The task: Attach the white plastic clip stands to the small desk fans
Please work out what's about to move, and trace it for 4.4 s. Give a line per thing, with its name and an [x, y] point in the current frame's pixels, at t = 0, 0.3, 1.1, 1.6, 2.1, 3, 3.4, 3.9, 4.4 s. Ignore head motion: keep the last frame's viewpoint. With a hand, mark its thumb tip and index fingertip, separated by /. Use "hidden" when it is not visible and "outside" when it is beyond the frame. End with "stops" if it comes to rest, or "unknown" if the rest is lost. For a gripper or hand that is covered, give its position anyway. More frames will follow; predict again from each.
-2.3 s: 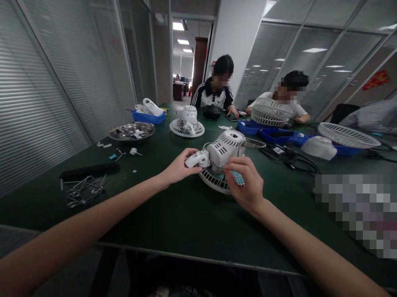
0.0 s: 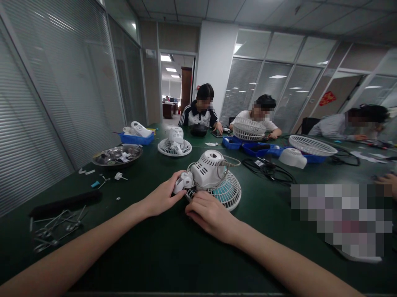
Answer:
small metal nut: hidden [197, 234] [197, 234] [200, 222] [188, 221] [184, 219] [197, 189] [194, 190] [192, 176]
left hand: [186, 191]/[188, 173] [186, 191]/[187, 173] [187, 194]/[188, 175] [190, 199]/[189, 176] [191, 200]/[190, 178] [190, 197]/[190, 176] stops
right hand: [191, 216]/[187, 215] [192, 215]/[186, 214] [202, 247]/[192, 237] [202, 224]/[201, 223] [192, 224]/[188, 225] [190, 222]/[186, 221] [202, 192]/[198, 190] [201, 192]/[196, 190] [199, 180]/[192, 180]

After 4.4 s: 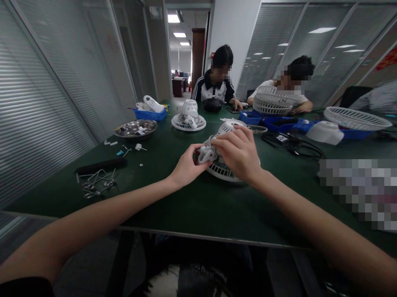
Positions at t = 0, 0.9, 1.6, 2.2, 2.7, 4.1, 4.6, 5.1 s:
small metal nut: [212, 143] [206, 154] [207, 154] [208, 154] [209, 154] [208, 154] [207, 154] hidden
left hand: [211, 163]/[206, 148] [208, 163]/[204, 148] [208, 159]/[204, 147] [207, 156]/[205, 147] stops
right hand: [219, 147]/[211, 147] [215, 157]/[208, 155] [214, 157]/[209, 155] [213, 156]/[210, 154] [215, 155]/[212, 155] stops

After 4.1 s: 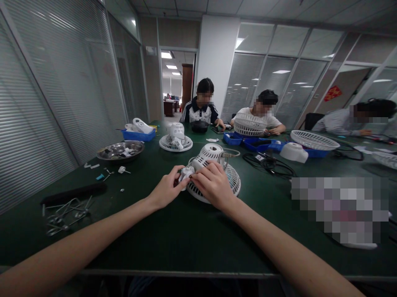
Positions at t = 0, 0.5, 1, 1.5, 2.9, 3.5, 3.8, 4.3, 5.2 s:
white desk fan head with teal blades: [213, 167] [213, 168] [212, 168] [211, 171] [211, 171] [209, 171] [209, 170] [209, 172] [202, 168]
white plastic stand bracket: [186, 173] [186, 174] [186, 173] [182, 173] [182, 175] [182, 176] [179, 176] [182, 180] [186, 188]
left hand: [190, 179]/[189, 170] [189, 179]/[189, 170] [189, 178]/[187, 170] [186, 177]/[186, 170] [186, 177]/[184, 170] [186, 179]/[184, 173] [184, 175]/[185, 172] [181, 171]/[187, 175] [184, 175]/[183, 172]
right hand: [194, 180]/[194, 180] [194, 182]/[192, 182] [195, 179]/[193, 180] [196, 178]/[190, 172] [192, 175]/[190, 174] [192, 177]/[191, 177] [191, 177]/[191, 176] [195, 181]/[194, 178] [195, 186]/[193, 184]

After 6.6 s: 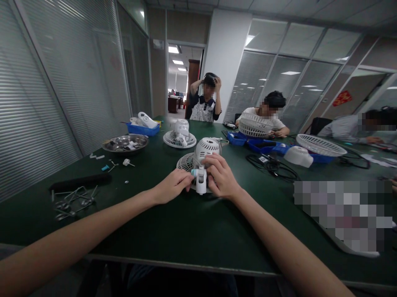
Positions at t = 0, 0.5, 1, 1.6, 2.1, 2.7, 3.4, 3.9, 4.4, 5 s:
white plastic stand bracket: [201, 181] [200, 179] [203, 180] [202, 181] [203, 180] [193, 177] [192, 178] [195, 184] stops
bolt with teal knob: [194, 172] [193, 172] [195, 173] [194, 175] [195, 173] [187, 174] [186, 175] [189, 177] stops
left hand: [195, 177]/[190, 191] [188, 169]/[191, 173] [191, 173]/[191, 182] [189, 176]/[191, 183] [188, 179]/[190, 180] [200, 189]/[192, 174] [198, 189]/[188, 188] [190, 171]/[186, 191] [188, 170]/[189, 173] [188, 173]/[189, 172]
right hand: [209, 178]/[205, 176] [209, 177]/[206, 176] [210, 178]/[207, 176] [210, 177]/[217, 182] [210, 177]/[217, 180] [202, 182]/[209, 186] [201, 182]/[200, 178] [204, 183]/[202, 181] [204, 184]/[202, 180] [203, 181]/[201, 177]

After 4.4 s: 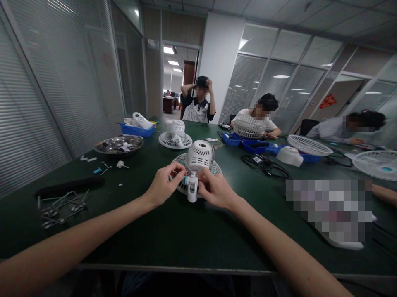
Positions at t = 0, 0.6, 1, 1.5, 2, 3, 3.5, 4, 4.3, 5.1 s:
white plastic stand bracket: [192, 188] [193, 186] [192, 181] [196, 187] [194, 189] [193, 184] [189, 183] [190, 181] [189, 181] [189, 175]
bolt with teal knob: [186, 181] [187, 178] [185, 174] [189, 179] [187, 180] [186, 177] [183, 176] [184, 175] [183, 176] [184, 169]
left hand: [184, 172]/[186, 175] [184, 175]/[185, 174] [191, 184]/[187, 174] [193, 180]/[192, 178] [194, 182]/[191, 191] [186, 174]/[187, 180] [185, 172]/[187, 175] [194, 191]/[190, 174] [193, 191]/[190, 174] [192, 181]/[189, 176]
right hand: [200, 186]/[198, 182] [199, 183]/[197, 179] [200, 180]/[198, 178] [206, 178]/[202, 180] [202, 184]/[199, 182] [200, 181]/[199, 175] [197, 181]/[196, 177] [198, 181]/[197, 177] [197, 182]/[196, 179] [198, 175]/[196, 171]

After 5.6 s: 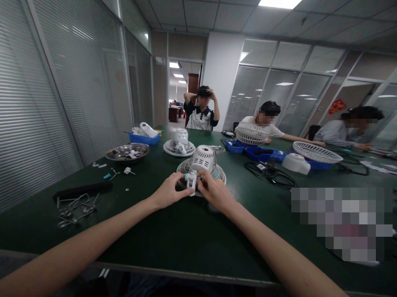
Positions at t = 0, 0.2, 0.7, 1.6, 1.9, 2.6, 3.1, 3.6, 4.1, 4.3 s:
white plastic stand bracket: [192, 181] [192, 183] [186, 179] [180, 170] [178, 173] [175, 168] [178, 170] [178, 171] [180, 176] [179, 175]
left hand: [194, 190]/[189, 184] [194, 191]/[189, 185] [185, 187]/[186, 172] [180, 175]/[180, 167] [179, 178]/[179, 171] [174, 170]/[176, 163] [177, 172]/[178, 165] [179, 173]/[177, 166] [181, 178]/[181, 172] [182, 178]/[181, 174]
right hand: [200, 183]/[198, 178] [200, 184]/[198, 180] [192, 188]/[191, 173] [185, 199]/[182, 173] [188, 197]/[182, 177] [186, 203]/[176, 196] [193, 189]/[187, 177] [189, 177]/[185, 169] [186, 175]/[185, 178] [185, 175]/[185, 179]

